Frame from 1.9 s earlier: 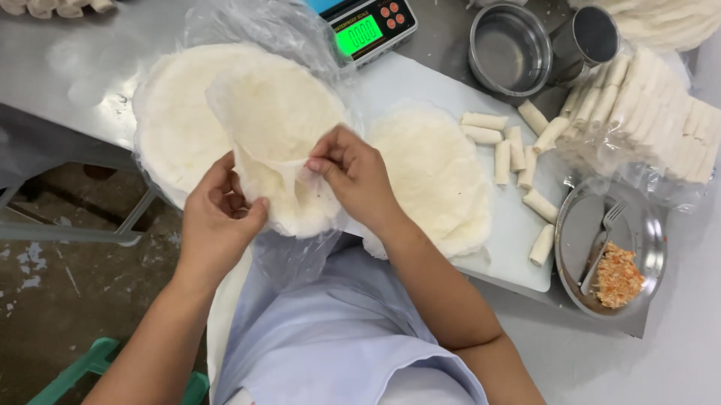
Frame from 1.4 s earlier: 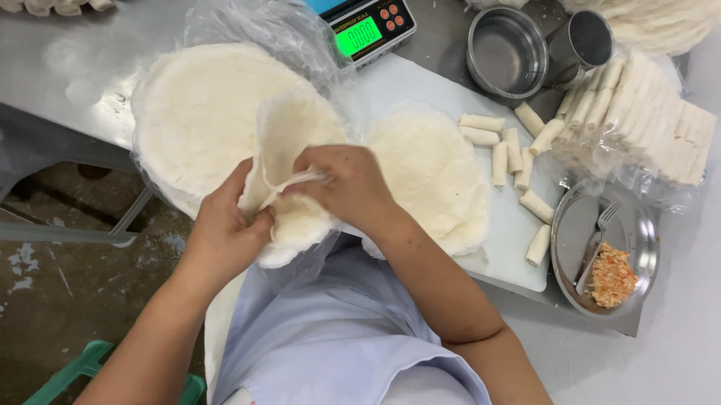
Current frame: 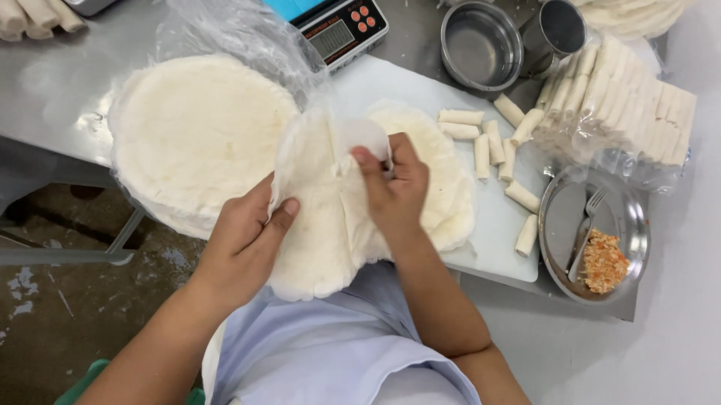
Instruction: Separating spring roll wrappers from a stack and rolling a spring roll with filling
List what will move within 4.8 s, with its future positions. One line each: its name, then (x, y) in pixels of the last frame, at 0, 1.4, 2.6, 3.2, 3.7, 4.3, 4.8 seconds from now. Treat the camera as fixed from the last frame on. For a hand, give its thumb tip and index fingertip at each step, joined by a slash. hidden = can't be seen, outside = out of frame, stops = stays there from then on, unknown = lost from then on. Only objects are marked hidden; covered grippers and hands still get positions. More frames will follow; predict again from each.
thin bunch of round wrappers: (315, 208) (282, 149) (288, 164) (286, 193) (303, 177) (324, 165) (300, 176)
thin round wrapper: hidden hidden hidden hidden hidden (350, 187) (385, 180)
left hand: (290, 200)/(312, 164) (270, 194)/(262, 158) (263, 199)/(273, 161) (269, 172)/(284, 187) (289, 198)/(309, 149) (296, 219)/(315, 152) (253, 158)/(247, 150)
right hand: (361, 150)/(373, 154) (323, 200)/(329, 172) (276, 176)/(274, 174) (299, 175)/(317, 169) (299, 184)/(322, 158) (343, 143)/(354, 138) (413, 160)/(428, 162)

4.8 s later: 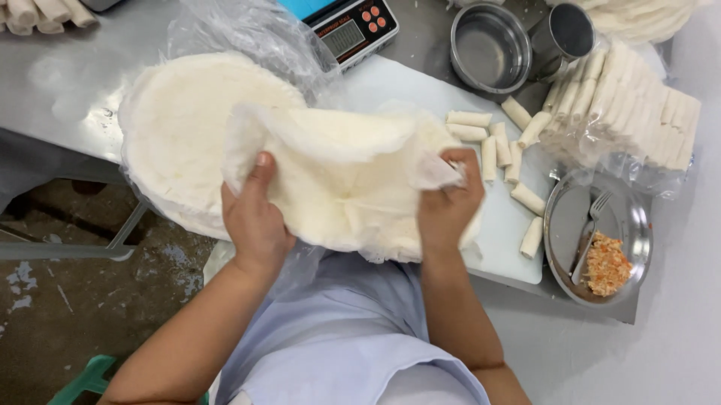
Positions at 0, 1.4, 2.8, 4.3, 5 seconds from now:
thin bunch of round wrappers: (310, 174) (267, 141) (300, 215) (275, 126) (284, 140)
thin round wrapper: (394, 180) (410, 182) (410, 182) (410, 182) hidden
thin round wrapper: hidden hidden hidden (490, 177) (416, 182)
left hand: (264, 156)/(257, 148) (289, 218)/(254, 181) (271, 214)/(286, 179) (230, 116)/(210, 101) (284, 214)/(263, 179)
right hand: (423, 160)/(437, 162) (291, 206)/(295, 205) (278, 211)/(290, 190) (514, 180)/(510, 142) (291, 193)/(294, 192)

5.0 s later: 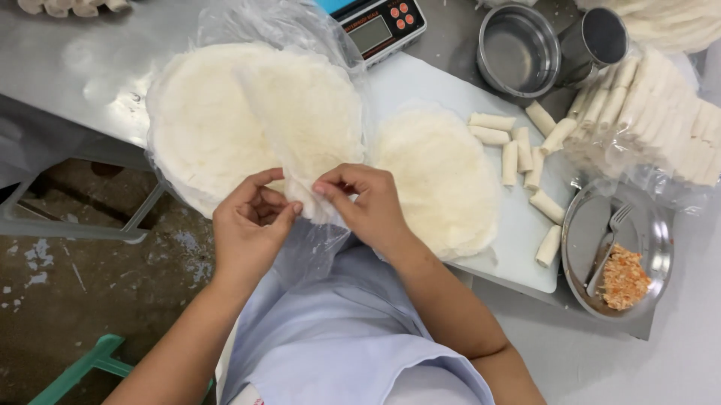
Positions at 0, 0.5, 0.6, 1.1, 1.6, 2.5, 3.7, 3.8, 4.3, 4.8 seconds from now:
thin bunch of round wrappers: (306, 133) (315, 176) (315, 175) (324, 191) (333, 196) (340, 182) (330, 175) (332, 166) (336, 160) (335, 173)
left hand: (301, 207)/(282, 171) (281, 235)/(296, 174) (287, 225)/(280, 155) (284, 195)/(298, 164) (316, 193)/(329, 184) (323, 181)/(341, 164) (298, 192)/(311, 176) (312, 194)/(317, 155) (316, 192)/(322, 139) (306, 143)/(318, 157)
right hand: (311, 186)/(314, 186) (322, 155)/(335, 146) (315, 179)/(312, 163) (337, 163)/(347, 160) (321, 181)/(329, 178) (338, 174)/(340, 185) (329, 173)/(341, 177) (331, 169)/(330, 166) (345, 157)/(352, 164) (378, 145)/(388, 158)

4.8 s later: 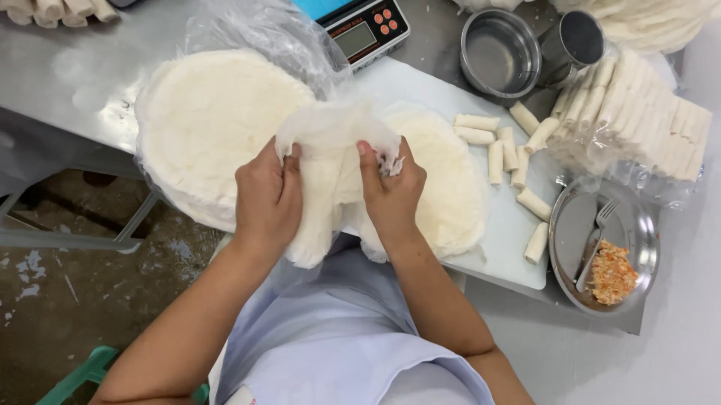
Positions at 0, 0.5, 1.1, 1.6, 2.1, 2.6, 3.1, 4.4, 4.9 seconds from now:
thin bunch of round wrappers: (321, 174) (326, 175) (292, 131) (309, 144) (315, 165) (341, 189) (355, 148) (280, 98) (306, 123)
thin round wrapper: (358, 152) (439, 160) (427, 180) (427, 180) (427, 180) (427, 180) hidden hidden hidden
thin round wrapper: hidden hidden hidden hidden hidden hidden (423, 169) (488, 175) (435, 177)
left hand: (291, 145)/(303, 158) (295, 135)/(312, 158) (252, 160)/(238, 139) (293, 180)/(283, 144) (313, 189)/(288, 180) (327, 188)/(334, 165) (320, 132)/(305, 107) (250, 121)/(207, 106) (265, 98)/(264, 98)
right hand: (363, 146)/(373, 159) (467, 158)/(496, 165) (473, 151)/(513, 132) (317, 173)/(306, 171) (323, 177)/(338, 158) (347, 184)/(374, 163) (445, 156)/(453, 161) (532, 182)/(542, 151) (376, 181)/(370, 188)

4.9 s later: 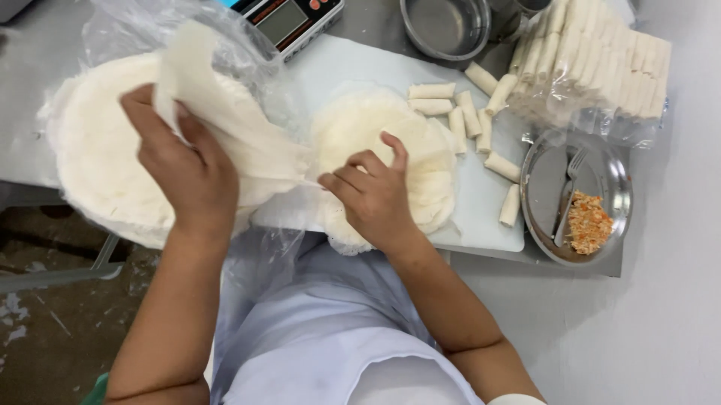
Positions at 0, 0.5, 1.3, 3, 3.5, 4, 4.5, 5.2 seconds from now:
thin bunch of round wrappers: (231, 124) (341, 202) (332, 166) hidden hidden hidden hidden hidden
pile of separated wrappers: (383, 163) (383, 163) (383, 163) (391, 167) (131, 128) (155, 157) stops
thin round wrapper: hidden hidden hidden hidden (5, 313) (424, 194) (389, 174) (388, 174)
metal fork: (569, 189) (569, 189) (569, 189) (569, 189) (569, 189) (569, 189) (572, 179) (595, 249)
left hand: (174, 104)/(174, 105) (290, 133)/(304, 144) (304, 164)/(300, 138) unknown
right hand: (328, 172)/(323, 180) (389, 167)/(398, 107) (340, 152)/(350, 152) (425, 173)/(436, 143) (258, 142)/(264, 91) (472, 180)/(458, 176) (558, 203)/(554, 216) (612, 302)/(596, 286)

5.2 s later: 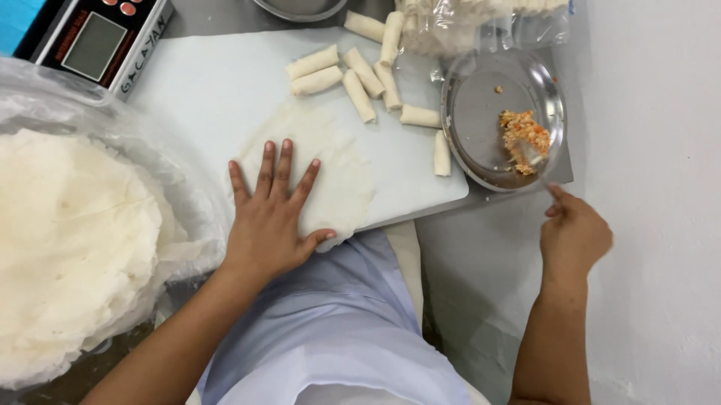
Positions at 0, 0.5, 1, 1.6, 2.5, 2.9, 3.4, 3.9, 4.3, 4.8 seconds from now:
thin round wrapper: (310, 169) (310, 169) (310, 169) (306, 167) (295, 161) (309, 156) (313, 160) (312, 163) (311, 160) (306, 142)
metal fork: (539, 171) (534, 171) (402, 173) (485, 140) (482, 151) stops
portion of orange filling: hidden hidden (378, 158) (319, 198) hidden hidden hidden hidden hidden hidden
left hand: (338, 237)/(317, 162) (332, 228)/(313, 164) (318, 258)/(313, 231) (303, 207)/(297, 211) (301, 204)/(308, 190) (302, 214)/(310, 188) (317, 222)/(313, 183) (333, 238)/(310, 182) (321, 235)/(311, 186) (284, 175)/(297, 159)
right hand: (569, 215)/(551, 205) (548, 210)/(538, 187) (430, 198)/(421, 182) (483, 156)/(489, 146) (319, 197)/(331, 198) (321, 186)/(317, 180) (280, 39)/(304, 25) (314, 162)/(299, 108) (325, 204)/(324, 148) (318, 173)/(314, 158)

